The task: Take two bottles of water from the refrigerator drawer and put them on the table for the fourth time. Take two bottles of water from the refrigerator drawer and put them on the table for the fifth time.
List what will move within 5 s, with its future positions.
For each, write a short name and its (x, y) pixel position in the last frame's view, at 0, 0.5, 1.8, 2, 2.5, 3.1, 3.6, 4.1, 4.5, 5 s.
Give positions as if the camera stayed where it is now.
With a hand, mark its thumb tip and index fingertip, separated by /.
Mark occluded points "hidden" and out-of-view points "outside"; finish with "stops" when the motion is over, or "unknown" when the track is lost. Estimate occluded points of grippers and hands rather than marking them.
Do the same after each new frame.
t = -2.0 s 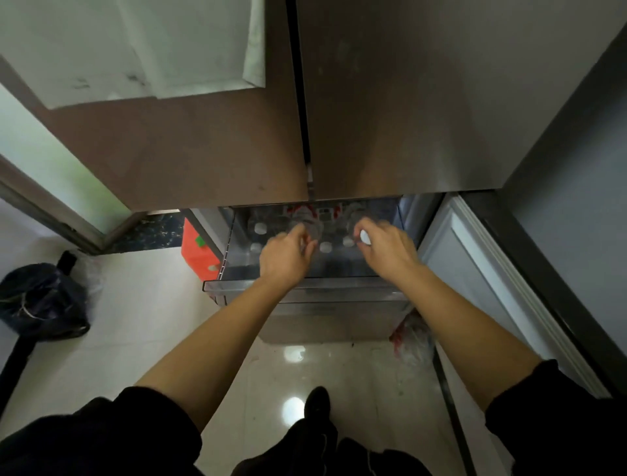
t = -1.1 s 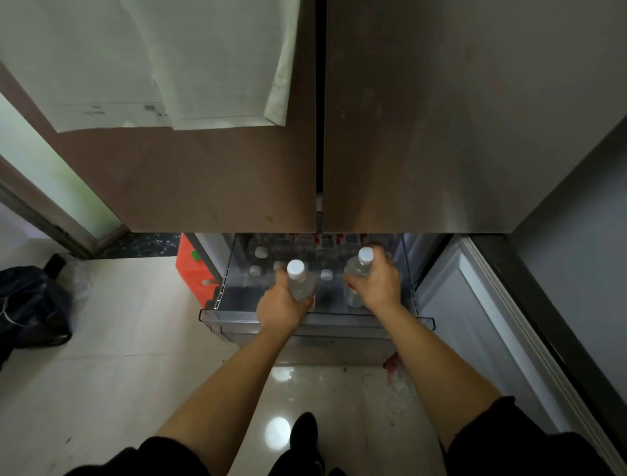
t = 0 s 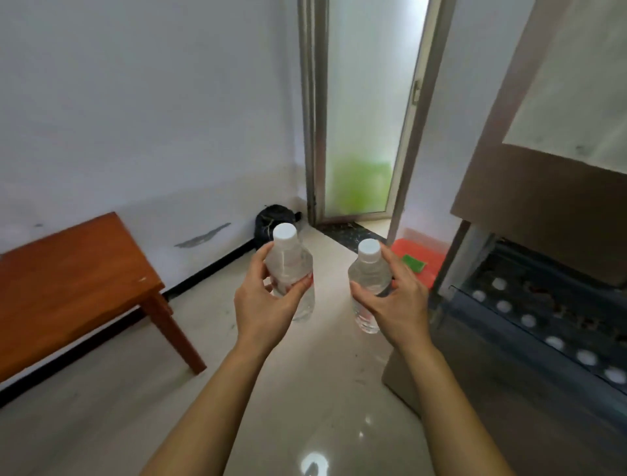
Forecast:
clear water bottle with white cap: (291, 272) outside outside outside outside outside hidden hidden hidden hidden
clear water bottle with white cap: (369, 285) outside outside outside outside outside hidden hidden hidden hidden
left hand: (312, 280)/(278, 243) outside outside outside outside outside (166, 245)/(179, 208) (386, 271)/(403, 225) (511, 334)/(529, 299) (528, 329)/(511, 326)
right hand: (351, 286)/(375, 244) (27, 282)/(37, 243) outside outside outside (1, 202)/(31, 180) (201, 264)/(242, 248) (408, 308)/(481, 309) (566, 380)/outside (590, 355)/(611, 357)

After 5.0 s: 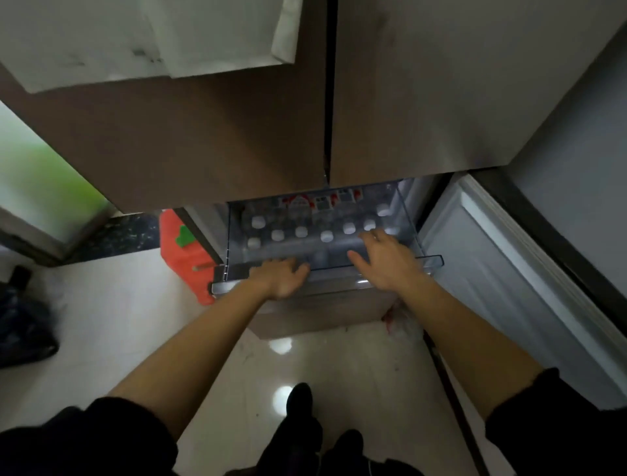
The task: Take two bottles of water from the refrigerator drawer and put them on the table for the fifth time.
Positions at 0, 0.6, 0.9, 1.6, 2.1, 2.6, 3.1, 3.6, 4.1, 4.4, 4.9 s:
clear water bottle with white cap: (299, 209) (299, 209) (301, 213) (299, 225) (303, 248) (298, 245) (259, 257) hidden hidden hidden hidden
clear water bottle with white cap: (346, 204) (346, 204) (343, 208) (348, 220) (362, 238) (360, 232) (359, 242) outside hidden hidden hidden
left hand: (304, 264)/(294, 263) (315, 241)/(310, 226) (311, 254)/(312, 242) (308, 263)/(310, 260) (306, 247)/(292, 232) (311, 260)/(283, 242) (281, 245)/(232, 225) outside unknown
right hand: (351, 252)/(363, 235) (344, 244)/(337, 222) (346, 257)/(339, 237) (346, 259)/(346, 261) (355, 228)/(357, 217) (346, 249)/(370, 220) (326, 253)/(355, 208) outside/(37, 425) unknown

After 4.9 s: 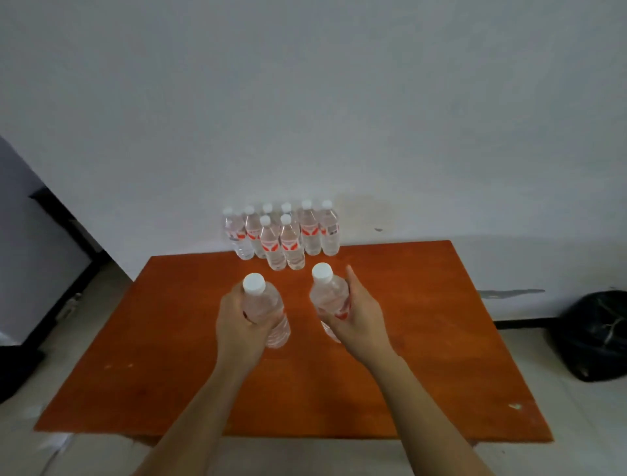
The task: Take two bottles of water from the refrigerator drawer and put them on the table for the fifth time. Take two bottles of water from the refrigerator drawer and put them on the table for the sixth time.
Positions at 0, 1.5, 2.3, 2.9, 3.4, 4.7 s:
clear water bottle with white cap: (265, 310) (257, 245) stops
clear water bottle with white cap: (331, 300) (316, 243) (312, 241) stops
left hand: (283, 313)/(255, 283) (256, 227)/(243, 208) (420, 255)/(422, 214) unknown
right hand: (315, 313)/(347, 266) (305, 227)/(312, 201) (488, 316)/(552, 300) unknown

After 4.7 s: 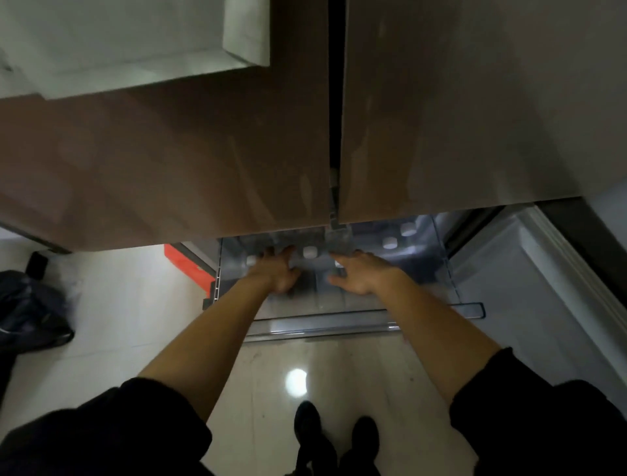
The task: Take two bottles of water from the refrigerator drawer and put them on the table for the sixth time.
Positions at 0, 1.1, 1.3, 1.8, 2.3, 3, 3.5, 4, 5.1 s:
clear water bottle with white cap: (281, 243) (271, 268) (266, 297) (258, 299) (198, 296) hidden hidden hidden hidden
clear water bottle with white cap: (339, 242) (356, 260) (360, 286) (362, 280) (289, 274) outside hidden hidden hidden
left hand: (300, 268)/(293, 241) (281, 283)/(264, 269) (274, 282)/(260, 267) (286, 311)/(245, 278) (229, 300)/(186, 273) unknown
right hand: (328, 275)/(329, 251) (360, 289)/(361, 266) (358, 290)/(360, 263) (336, 306)/(368, 269) (261, 306)/(288, 247) unknown

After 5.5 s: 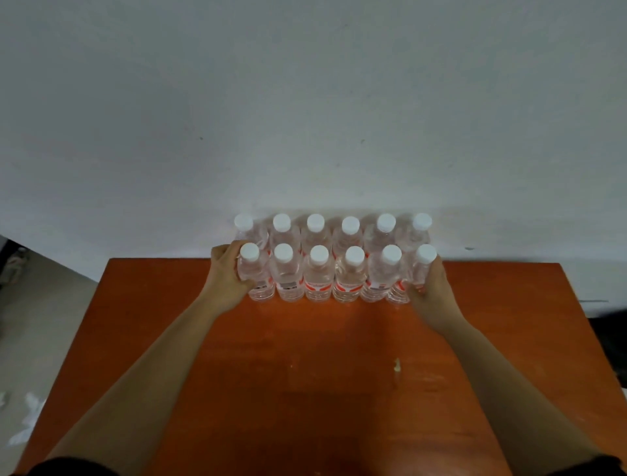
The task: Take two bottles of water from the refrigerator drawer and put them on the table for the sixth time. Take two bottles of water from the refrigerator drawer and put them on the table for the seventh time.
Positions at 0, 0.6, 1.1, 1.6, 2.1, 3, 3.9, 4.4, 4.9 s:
clear water bottle with white cap: (255, 272) (256, 289) stops
left hand: (264, 282)/(252, 247) (301, 233)/(274, 199) outside unknown
right hand: (406, 287)/(421, 247) (445, 283)/(490, 250) outside unknown

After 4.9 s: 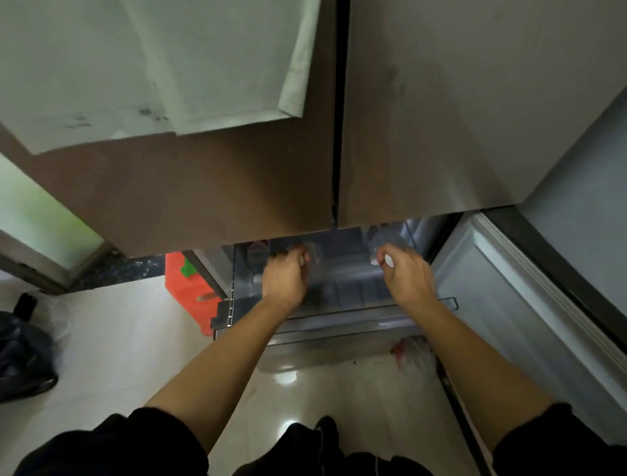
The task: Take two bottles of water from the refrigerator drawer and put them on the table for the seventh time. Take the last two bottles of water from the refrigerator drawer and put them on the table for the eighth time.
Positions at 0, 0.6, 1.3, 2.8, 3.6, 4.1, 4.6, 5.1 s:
clear water bottle with white cap: (309, 256) (285, 342) hidden hidden hidden hidden hidden hidden
clear water bottle with white cap: (388, 246) (395, 308) outside hidden hidden hidden hidden hidden
left hand: (301, 270)/(302, 258) (283, 326)/(259, 314) unknown
right hand: (388, 269)/(383, 267) (389, 294)/(396, 269) outside unknown

